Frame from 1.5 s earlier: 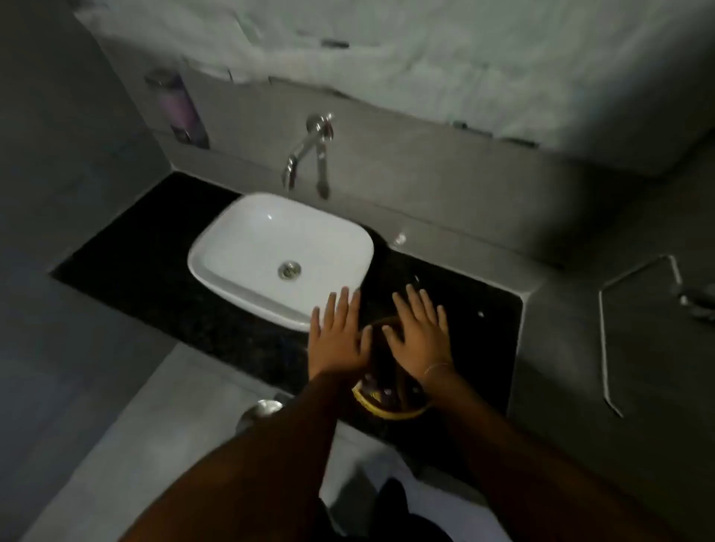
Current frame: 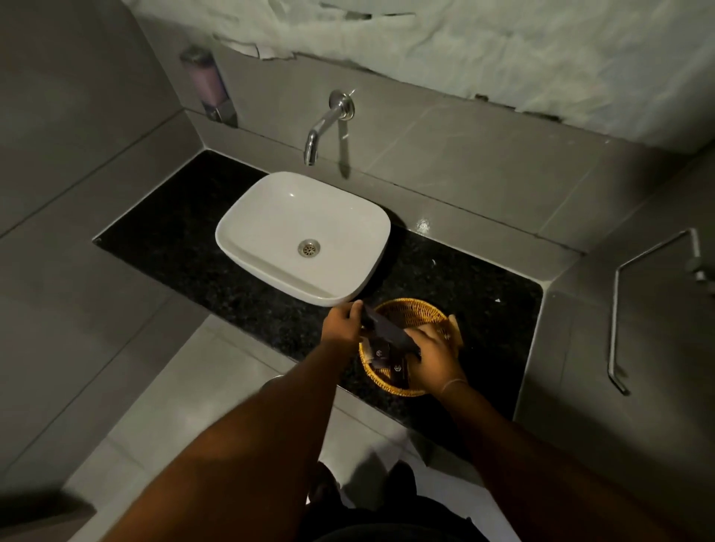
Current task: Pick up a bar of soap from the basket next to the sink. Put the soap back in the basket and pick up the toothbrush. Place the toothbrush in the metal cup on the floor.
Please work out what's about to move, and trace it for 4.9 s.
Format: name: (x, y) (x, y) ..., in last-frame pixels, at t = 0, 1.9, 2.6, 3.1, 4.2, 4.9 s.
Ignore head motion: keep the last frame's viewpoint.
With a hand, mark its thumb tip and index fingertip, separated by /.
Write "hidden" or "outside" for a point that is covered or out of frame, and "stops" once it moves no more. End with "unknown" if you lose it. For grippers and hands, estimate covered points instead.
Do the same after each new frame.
long dark cardboard box: (389, 331) (337, 324) (303, 350) (244, 390) (249, 391) (257, 390)
white toothbrush: hidden hidden hidden (332, 367) (296, 427) (378, 358)
small red and blue toothpaste tube: hidden hidden (381, 369) (367, 369) (321, 434) hidden
left hand: (358, 303)/(364, 314) (369, 340)/(364, 320) (337, 361)/(336, 351) (259, 400)/(253, 391) (248, 402)/(251, 404) (356, 369)/(366, 353)
right hand: (413, 351)/(408, 332) (381, 334)/(373, 342) (372, 338)/(388, 376) (361, 357)/(362, 373) (320, 423)/(319, 441) (391, 346)/(394, 367)

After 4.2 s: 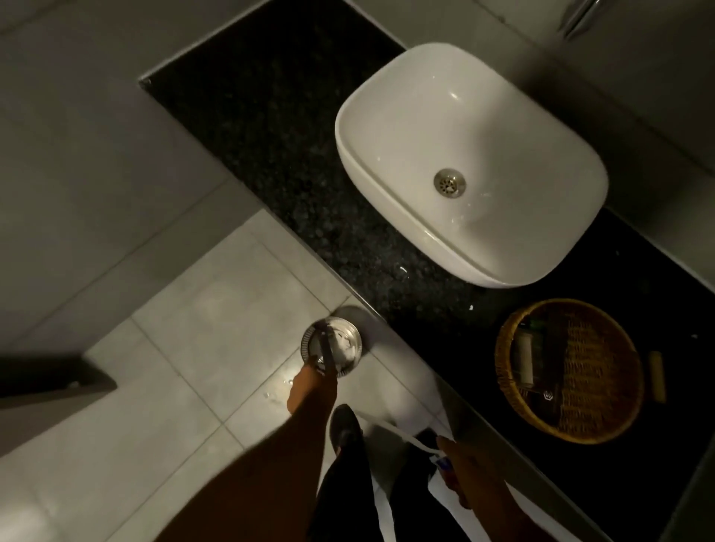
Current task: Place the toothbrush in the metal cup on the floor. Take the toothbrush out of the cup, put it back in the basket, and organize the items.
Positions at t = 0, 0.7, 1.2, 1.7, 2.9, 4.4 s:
long dark cardboard box: (325, 350) (380, 392) hidden hidden hidden hidden
white toothbrush: (399, 432) (571, 402) (620, 404) (612, 383) (593, 385) (611, 388)
small red and blue toothpaste tube: (444, 464) hidden hidden hidden (615, 384) (641, 380)
left hand: (327, 368)/(326, 368) (539, 412)/(544, 383) (633, 414)/(601, 396) (621, 390)/(597, 391) (600, 383)/(595, 379) (595, 358)/(585, 338)
right hand: (441, 445)/(442, 475) (607, 396)/(605, 430) (655, 399)/(646, 417) (713, 372)/(664, 368) (621, 403)/(616, 392) (653, 378)/(630, 385)

